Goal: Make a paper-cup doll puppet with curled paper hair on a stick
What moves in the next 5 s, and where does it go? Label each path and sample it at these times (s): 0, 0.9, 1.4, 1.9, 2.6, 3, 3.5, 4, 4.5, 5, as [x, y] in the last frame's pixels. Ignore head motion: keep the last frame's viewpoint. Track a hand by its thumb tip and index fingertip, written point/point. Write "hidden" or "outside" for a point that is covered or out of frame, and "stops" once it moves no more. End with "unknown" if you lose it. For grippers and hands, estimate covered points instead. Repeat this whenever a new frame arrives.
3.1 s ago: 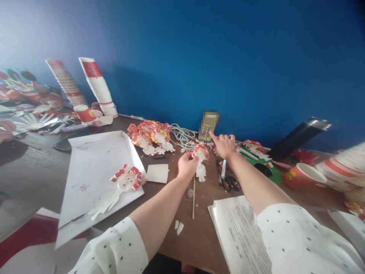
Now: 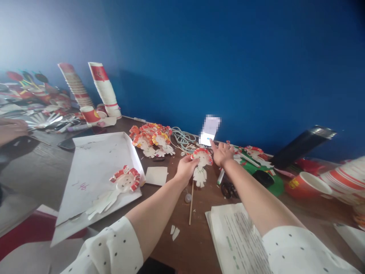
right hand: [215, 150]/[211, 139] [215, 150]/[211, 140] [217, 151]/[212, 141] [218, 149]/[215, 136] [216, 147]/[219, 130] [216, 148]/[218, 129] [214, 147]/[219, 127] [214, 147]/[219, 126] stops

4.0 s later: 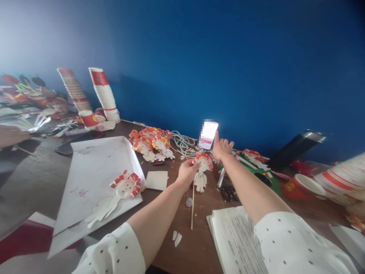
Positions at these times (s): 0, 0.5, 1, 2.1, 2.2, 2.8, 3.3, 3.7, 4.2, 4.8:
right hand: [213, 150]/[217, 130] [216, 149]/[218, 129] [217, 149]/[218, 129] [218, 144]/[219, 125] [217, 144]/[219, 125] [216, 148]/[218, 130] [215, 147]/[216, 130] [216, 148]/[218, 131] [217, 151]/[216, 135] [218, 151]/[215, 136]

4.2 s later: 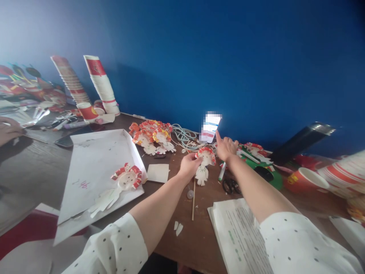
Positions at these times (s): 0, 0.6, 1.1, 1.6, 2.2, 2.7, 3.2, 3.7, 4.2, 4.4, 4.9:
right hand: [219, 145]/[218, 128] [220, 145]/[218, 128] [220, 154]/[216, 148] unknown

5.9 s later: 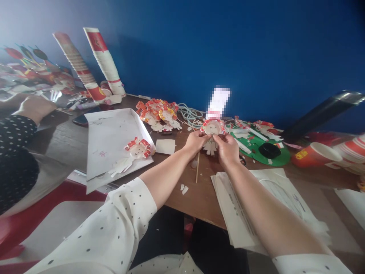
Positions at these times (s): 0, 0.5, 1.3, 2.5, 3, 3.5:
right hand: [213, 133]/[216, 134] [213, 133]/[215, 137] [211, 135]/[215, 132] [204, 139]/[210, 129] [206, 139]/[208, 131] [207, 139]/[209, 130]

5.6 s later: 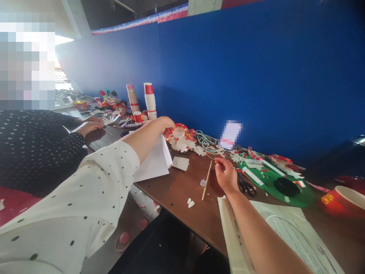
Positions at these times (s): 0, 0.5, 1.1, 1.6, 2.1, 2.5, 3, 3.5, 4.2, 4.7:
small white paper square: [181, 163] [181, 163] [181, 163] [181, 163] [181, 163] [181, 163] [181, 163] [181, 163] [196, 157] [219, 158]
right hand: [218, 164]/[215, 159] [218, 164]/[215, 160] [218, 164]/[214, 160] [217, 164]/[214, 161] [217, 164]/[213, 161] [217, 164]/[213, 161] [217, 164]/[213, 161] [216, 164]/[213, 161] [217, 162]/[214, 158] [222, 160]/[225, 155]

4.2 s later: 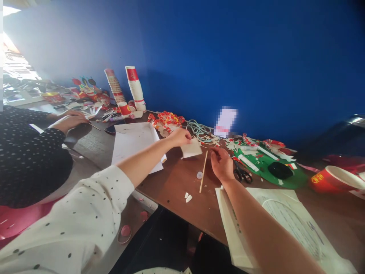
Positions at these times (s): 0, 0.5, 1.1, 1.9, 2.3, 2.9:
small white paper square: [191, 148] [215, 148] stops
left hand: [190, 145]/[190, 144] [209, 145]/[208, 148] [213, 147]/[213, 148] stops
right hand: [213, 152]/[210, 148] [218, 150]/[221, 144] [214, 150]/[214, 154] [212, 151]/[213, 155] [210, 152]/[212, 160] [212, 151]/[211, 156]

